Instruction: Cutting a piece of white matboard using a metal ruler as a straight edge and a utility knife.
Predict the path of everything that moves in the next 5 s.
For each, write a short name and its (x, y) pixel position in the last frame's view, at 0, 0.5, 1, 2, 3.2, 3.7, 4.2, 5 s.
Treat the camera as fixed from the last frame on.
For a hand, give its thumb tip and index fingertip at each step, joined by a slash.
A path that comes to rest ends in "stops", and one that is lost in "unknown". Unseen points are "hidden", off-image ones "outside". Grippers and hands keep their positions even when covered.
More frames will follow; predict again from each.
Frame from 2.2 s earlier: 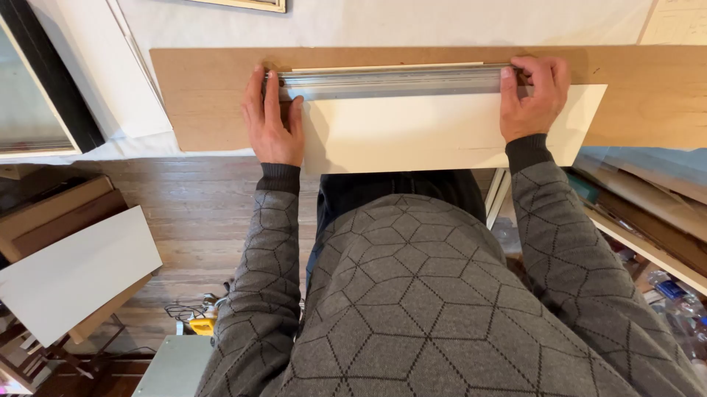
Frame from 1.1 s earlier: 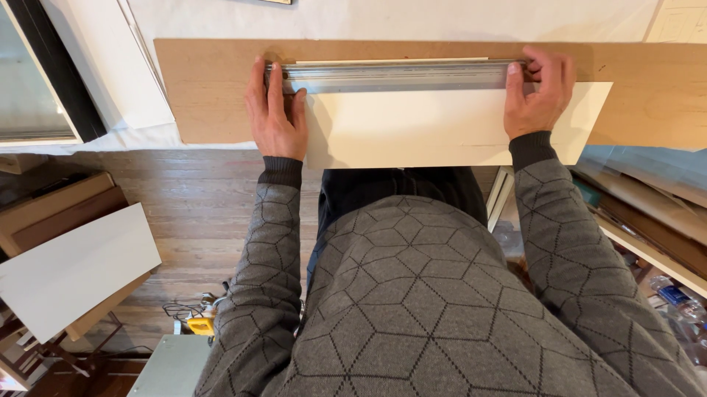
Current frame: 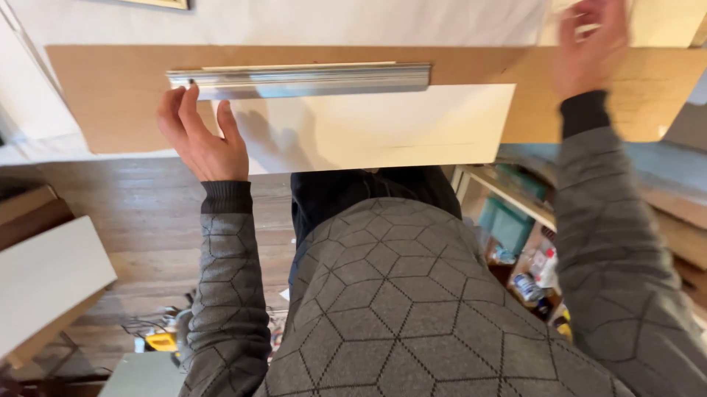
metal ruler: (300, 81) (237, 87) (242, 91) stops
black and orange utility knife: hidden outside (413, 45) (355, 59) (354, 59) stops
left hand: (224, 103)/(194, 86) (232, 88)/(160, 95) (250, 85)/(163, 87) (245, 83)/(146, 92) (251, 83)/(154, 89) (251, 83)/(146, 93) stops
right hand: (568, 23)/outside outside (398, 75)/(406, 62) (342, 87)/(352, 74) (341, 85)/(352, 75) (340, 83)/(349, 73) stops

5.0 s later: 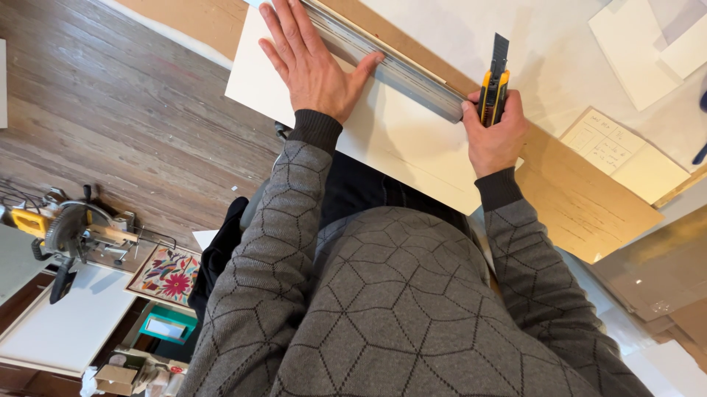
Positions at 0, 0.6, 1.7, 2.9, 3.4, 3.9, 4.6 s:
metal ruler: (362, 49) (360, 49) (341, 39) (323, 43) (329, 47) (336, 50) (343, 56)
black and orange utility knife: (494, 89) (491, 88) (401, 15) hidden hidden (333, 35) (388, 78)
left hand: (385, 53)/(288, 0) (383, 53)/outside (365, 52)/(281, 8) (358, 56)/(280, 13) unknown
right hand: (467, 102)/(483, 101) (465, 101)/(481, 100) (407, 35)/outside unknown

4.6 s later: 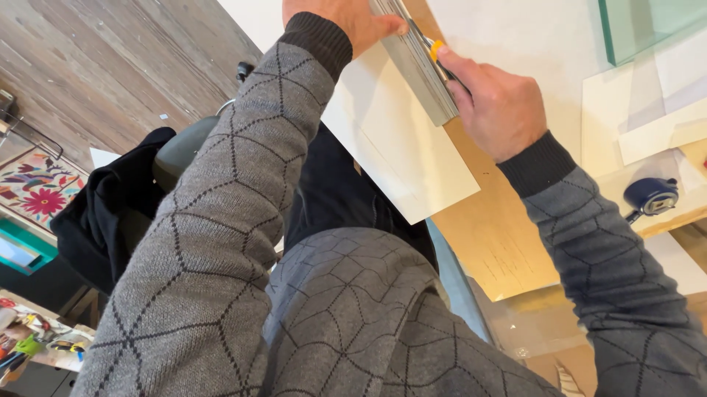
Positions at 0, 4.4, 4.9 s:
metal ruler: (392, 15) (393, 7) outside
black and orange utility knife: (451, 64) (487, 115) (513, 77)
left hand: (402, 23)/(356, 7) (410, 24)/outside unknown
right hand: (449, 82)/(441, 51) (488, 132)/(480, 105) (484, 94)/(515, 83)

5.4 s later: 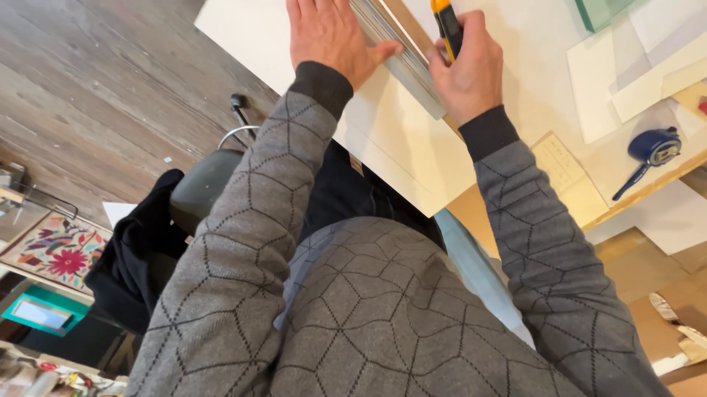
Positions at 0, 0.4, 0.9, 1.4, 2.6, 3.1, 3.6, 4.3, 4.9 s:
metal ruler: (374, 19) (369, 12) (367, 1) (374, 12) (416, 66) stops
black and orange utility knife: (447, 22) (454, 11) outside hidden (624, 149) stops
white matboard: (368, 96) (368, 88) (364, 81) (368, 89) (446, 137) stops
thin white matboard strip: (404, 35) outside hidden hidden hidden hidden hidden hidden hidden
right hand: (435, 47)/(456, 29) (443, 46)/(463, 27) outside outside (470, 145)/(500, 140) stops

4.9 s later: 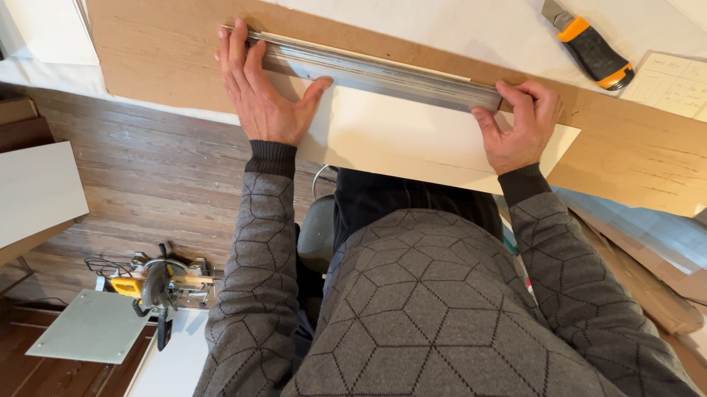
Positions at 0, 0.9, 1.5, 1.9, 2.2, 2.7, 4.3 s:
metal ruler: (363, 73) (362, 74) (363, 72) (362, 71) (360, 71) (351, 65) (408, 43)
left hand: (329, 79)/(259, 42) (329, 80)/(259, 43) (327, 79)/(259, 44) (321, 75)/(258, 43) (338, 68)/(258, 40) (380, 61)/(291, 43) (422, 41)/(371, 54)
right hand: (471, 111)/(501, 89) (469, 109)/(501, 88) (469, 109)/(500, 88) (469, 111)/(499, 89) (466, 108)/(498, 87) (463, 98)/(490, 72) (510, 68)/(514, 59)

